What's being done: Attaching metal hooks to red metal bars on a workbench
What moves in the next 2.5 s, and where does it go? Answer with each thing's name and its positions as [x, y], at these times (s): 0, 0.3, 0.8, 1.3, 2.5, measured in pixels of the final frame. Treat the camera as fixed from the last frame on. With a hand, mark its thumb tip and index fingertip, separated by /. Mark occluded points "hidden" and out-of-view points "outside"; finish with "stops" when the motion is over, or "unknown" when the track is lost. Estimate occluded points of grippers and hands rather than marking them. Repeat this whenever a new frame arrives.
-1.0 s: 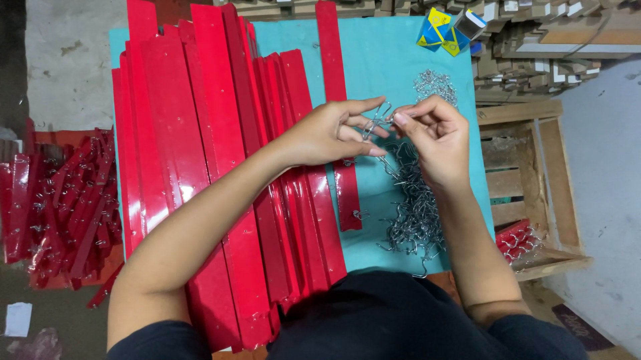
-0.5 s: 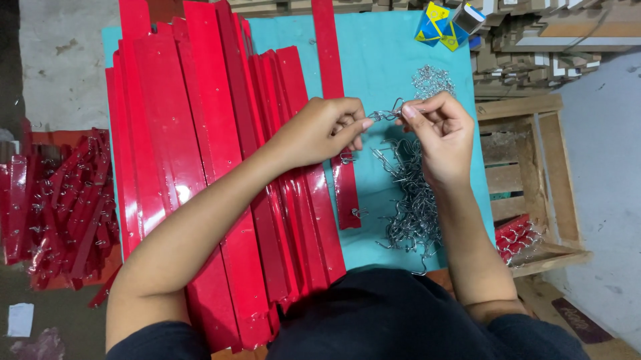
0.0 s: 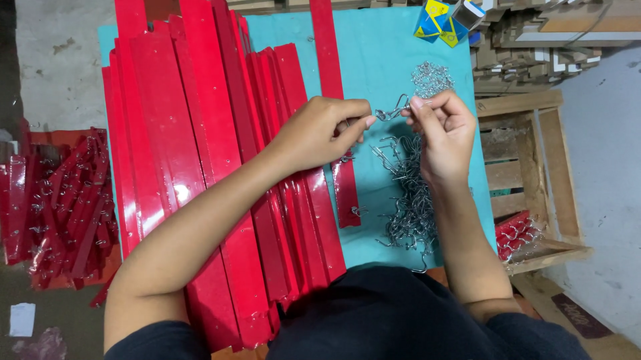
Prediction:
small tangled bunch of metal hooks: [390, 112] [389, 114] [395, 126] [398, 126] [378, 100]
right hand: [416, 99]/[422, 108] [415, 96]/[420, 109] [411, 100]/[416, 112] [409, 101]/[418, 110] [395, 101]/[396, 111]

